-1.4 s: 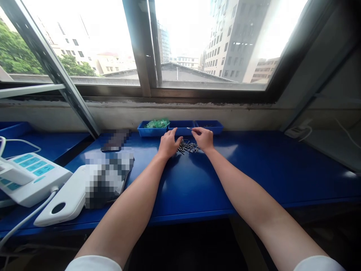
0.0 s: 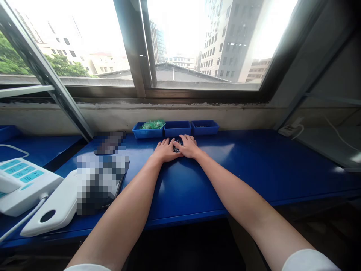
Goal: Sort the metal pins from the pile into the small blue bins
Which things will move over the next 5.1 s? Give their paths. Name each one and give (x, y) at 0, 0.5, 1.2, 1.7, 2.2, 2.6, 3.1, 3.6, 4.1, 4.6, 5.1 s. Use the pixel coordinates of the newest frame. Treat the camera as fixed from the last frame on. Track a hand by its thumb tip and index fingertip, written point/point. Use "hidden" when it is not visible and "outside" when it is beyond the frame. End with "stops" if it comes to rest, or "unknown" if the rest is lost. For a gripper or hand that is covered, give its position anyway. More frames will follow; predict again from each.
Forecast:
left hand: (183, 153)/(175, 138) (185, 152)/(177, 139) (185, 153)/(183, 140) (186, 154)/(182, 142) (186, 154)/(182, 139) (188, 156)/(183, 144) (185, 145)/(183, 138) (179, 138)/(181, 137) (174, 137)/(171, 132) (177, 140)/(173, 137) (179, 143)/(178, 146)
right hand: (175, 141)/(179, 135) (179, 139)/(185, 136) (175, 140)/(177, 140) (175, 142)/(175, 141) (179, 141)/(179, 139) (179, 144)/(180, 145) (181, 137)/(179, 138) (181, 137)/(180, 135) (183, 133)/(183, 125) (180, 135)/(182, 130) (181, 143)/(180, 144)

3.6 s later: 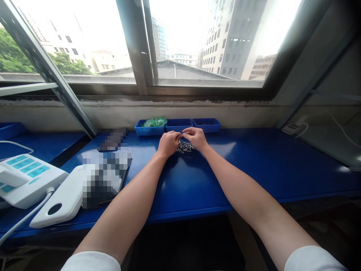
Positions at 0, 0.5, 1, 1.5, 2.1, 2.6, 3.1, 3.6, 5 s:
left hand: (181, 136)/(183, 135) (176, 135)/(172, 130) (178, 138)/(175, 135) (181, 141)/(179, 144) (184, 138)/(184, 136) (181, 134)/(183, 132) (179, 133)/(180, 133) (175, 136)/(173, 132) (188, 153)/(183, 141)
right hand: (182, 134)/(182, 133) (184, 131)/(185, 123) (182, 133)/(183, 128) (182, 141)/(181, 142) (182, 133)/(186, 136) (183, 128)/(187, 140) (185, 129)/(184, 131) (199, 130)/(201, 122) (182, 138)/(182, 141)

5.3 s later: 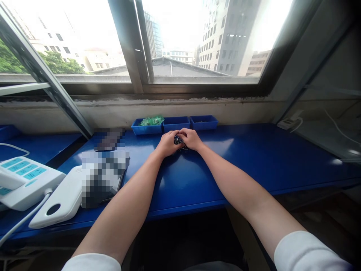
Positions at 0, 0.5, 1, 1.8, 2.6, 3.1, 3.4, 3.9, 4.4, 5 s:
metal pin: hidden (179, 133) (187, 126) (203, 117) hidden hidden hidden hidden hidden hidden
metal pin: hidden hidden hidden hidden hidden hidden hidden (177, 132) (193, 120) hidden
left hand: (183, 144)/(181, 131) (176, 134)/(179, 134) (176, 135)/(173, 131) (186, 149)/(175, 134) (186, 150)/(181, 139) (186, 149)/(183, 140) (183, 145)/(181, 131) (175, 133)/(177, 133) (182, 141)/(174, 132) (187, 150)/(177, 138)
right hand: (178, 134)/(179, 136) (179, 128)/(182, 134) (189, 126)/(189, 126) (193, 131)/(200, 118) (177, 140)/(177, 141) (180, 140)/(178, 141) (180, 134)/(178, 135) (179, 130)/(181, 132) (193, 129)/(194, 121) (197, 131)/(203, 119)

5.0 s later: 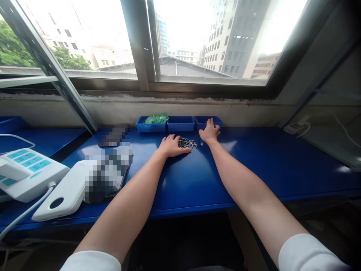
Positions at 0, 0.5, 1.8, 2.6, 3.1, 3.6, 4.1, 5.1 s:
metal pin: hidden hidden (185, 132) (189, 125) hidden hidden hidden hidden
left hand: (191, 149)/(181, 137) (190, 150)/(181, 136) (184, 135)/(186, 133) (181, 134)/(176, 123) (184, 137)/(177, 131) (189, 149)/(183, 136) (189, 149)/(182, 136) (179, 132)/(181, 133)
right hand: (201, 131)/(208, 120) (190, 128)/(187, 129) (187, 128)/(187, 136) (191, 128)/(190, 124) (197, 135)/(204, 122) (184, 139)/(186, 138) (184, 139)/(184, 141) (182, 133)/(182, 132)

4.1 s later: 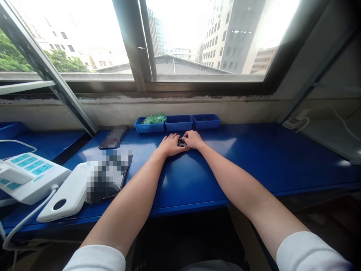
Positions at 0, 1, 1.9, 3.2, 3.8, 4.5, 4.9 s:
left hand: (188, 148)/(181, 135) (177, 131)/(179, 133) (166, 137)/(168, 136) (178, 138)/(177, 137) (177, 136)/(178, 136) (171, 137)/(169, 139) (170, 142)/(171, 141)
right hand: (182, 138)/(183, 140) (180, 132)/(181, 132) (201, 127)/(203, 119) (180, 131)/(182, 137) (180, 131)/(178, 133) (199, 128)/(205, 118) (193, 131)/(201, 119)

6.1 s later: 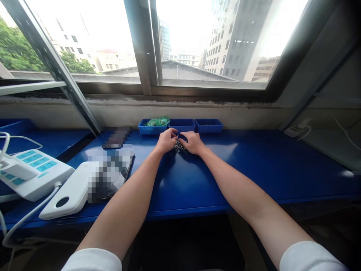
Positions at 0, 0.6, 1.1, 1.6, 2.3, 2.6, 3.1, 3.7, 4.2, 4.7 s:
metal pin: hidden (181, 134) (201, 122) hidden hidden hidden hidden hidden hidden hidden
left hand: (176, 139)/(178, 133) (179, 137)/(181, 136) (182, 150)/(175, 144) (178, 149)/(175, 148) (178, 144)/(176, 144) (178, 142)/(177, 143) (181, 144)/(177, 142) (182, 142)/(181, 140) (182, 137)/(182, 135) (173, 141)/(173, 141)
right hand: (179, 140)/(179, 135) (183, 136)/(183, 135) (199, 132)/(200, 123) (194, 137)/(200, 124) (179, 143)/(181, 144) (179, 142)/(180, 143) (182, 140)/(180, 142) (184, 141)/(181, 141) (185, 134)/(184, 135) (198, 134)/(201, 124)

